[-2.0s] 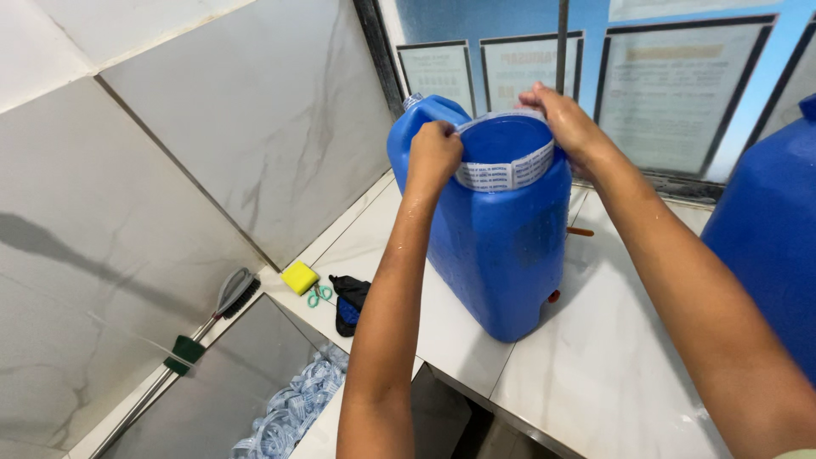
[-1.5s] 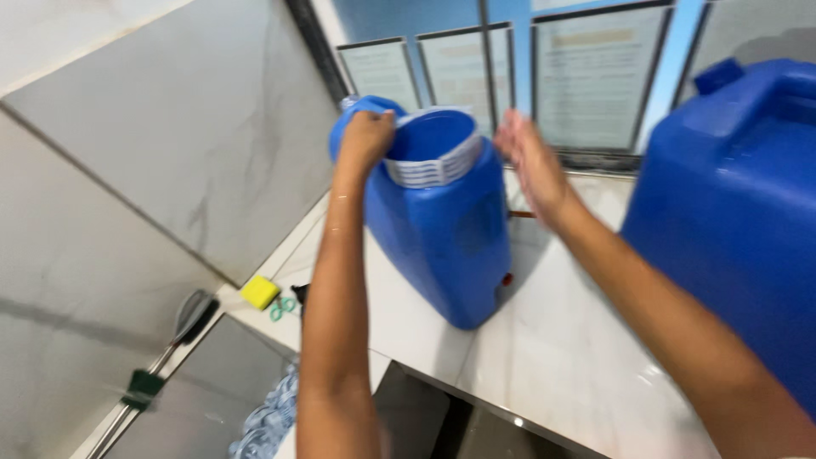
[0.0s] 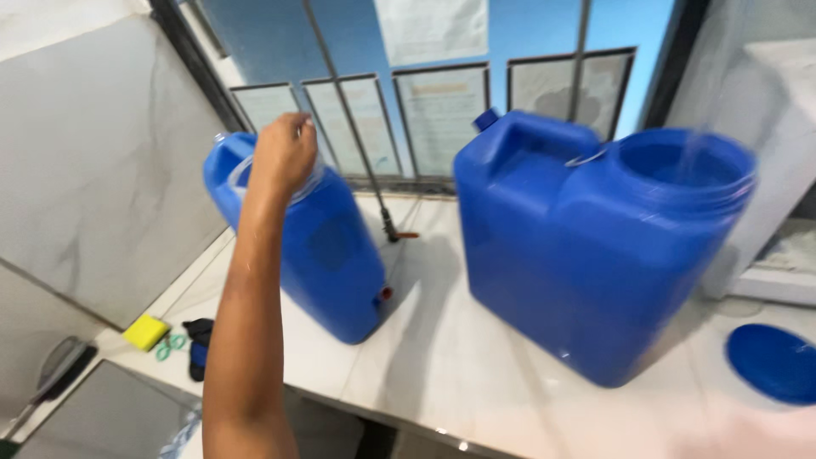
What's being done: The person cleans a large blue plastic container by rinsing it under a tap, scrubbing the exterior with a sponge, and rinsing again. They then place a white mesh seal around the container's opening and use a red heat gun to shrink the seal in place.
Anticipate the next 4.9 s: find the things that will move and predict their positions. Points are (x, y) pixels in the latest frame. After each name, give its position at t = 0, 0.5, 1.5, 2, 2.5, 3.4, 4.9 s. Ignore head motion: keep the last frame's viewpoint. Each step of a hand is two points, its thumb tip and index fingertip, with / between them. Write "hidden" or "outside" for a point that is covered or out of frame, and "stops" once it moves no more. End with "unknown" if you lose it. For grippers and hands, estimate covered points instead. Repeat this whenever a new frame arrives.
red and black heat gun: hidden hidden (458, 251) (455, 250) (397, 137) (482, 176) (451, 296)
large white printed seal ring: (306, 186) (308, 196) (264, 211) (244, 210) stops
left hand: (311, 124)/(311, 123) (322, 151)/(328, 135) (276, 154)/(289, 132) (212, 185)/(220, 168) (223, 175)/(238, 159) (239, 160)/(256, 150) (260, 206)/(292, 187)

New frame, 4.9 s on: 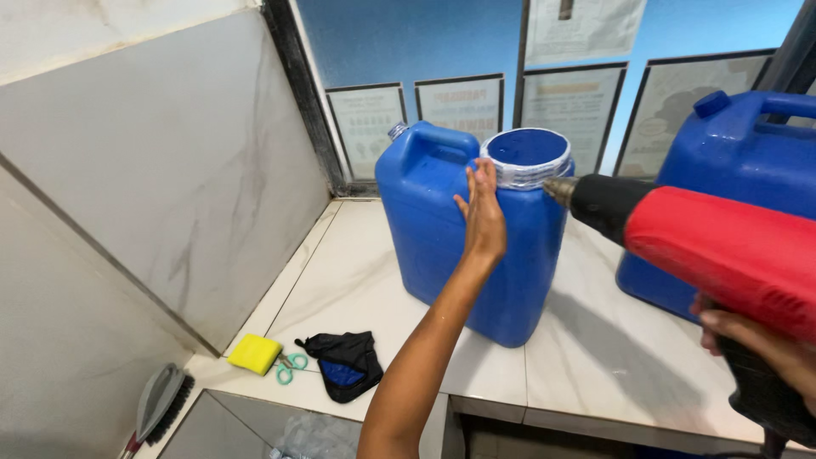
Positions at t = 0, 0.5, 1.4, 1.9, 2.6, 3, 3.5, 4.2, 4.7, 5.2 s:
red and black heat gun: (720, 255) (793, 76) outside (736, 275) (687, 108) outside outside outside outside outside
left hand: (481, 176)/(481, 159) (459, 128)/(443, 116) (404, 256)/(391, 226) (372, 358)/(356, 311) (377, 368)/(360, 322) (416, 330)/(403, 289) (600, 256)/(580, 231) (726, 268)/(690, 245) (688, 282)/(678, 267) outside
right hand: (705, 301)/(704, 299) (698, 160)/(680, 171) (726, 247)/(709, 240) (610, 283)/(608, 279) (580, 143)/(577, 136) (728, 267)/(712, 260) outside outside outside outside

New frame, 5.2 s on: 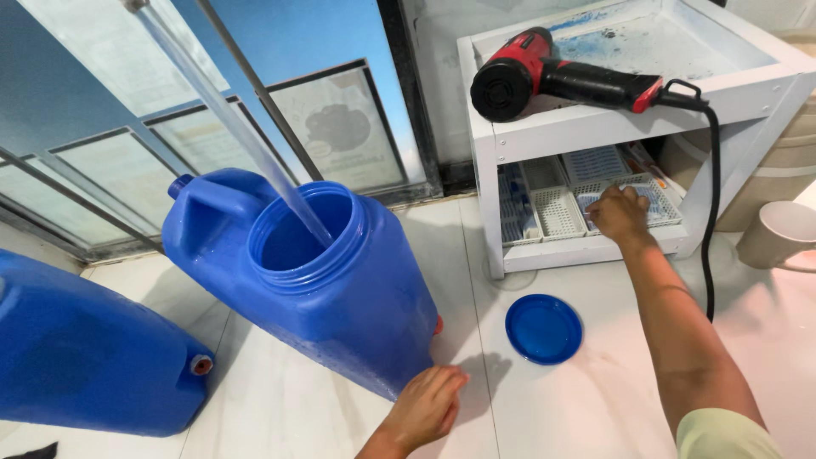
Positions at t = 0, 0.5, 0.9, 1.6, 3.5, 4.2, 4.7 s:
red and black heat gun: (535, 70) (535, 70) (535, 70) hidden (534, 203) (314, 183) (245, 144)
small white printed seal sleeve: hidden (548, 286) (464, 377) (325, 396) (261, 163) (303, 146) (298, 144)
left hand: (453, 394)/(464, 376) (541, 293)/(545, 292) (462, 387)/(458, 380) (324, 402)/(323, 410) (253, 147)/(261, 149) (305, 157)/(286, 118) (303, 159)/(273, 116)
right hand: (594, 216)/(592, 211) (564, 293)/(555, 291) (457, 333)/(439, 319) (430, 327)/(430, 316) (528, 258)/(546, 239) (323, 253)/(346, 255) (265, 217)/(293, 215)

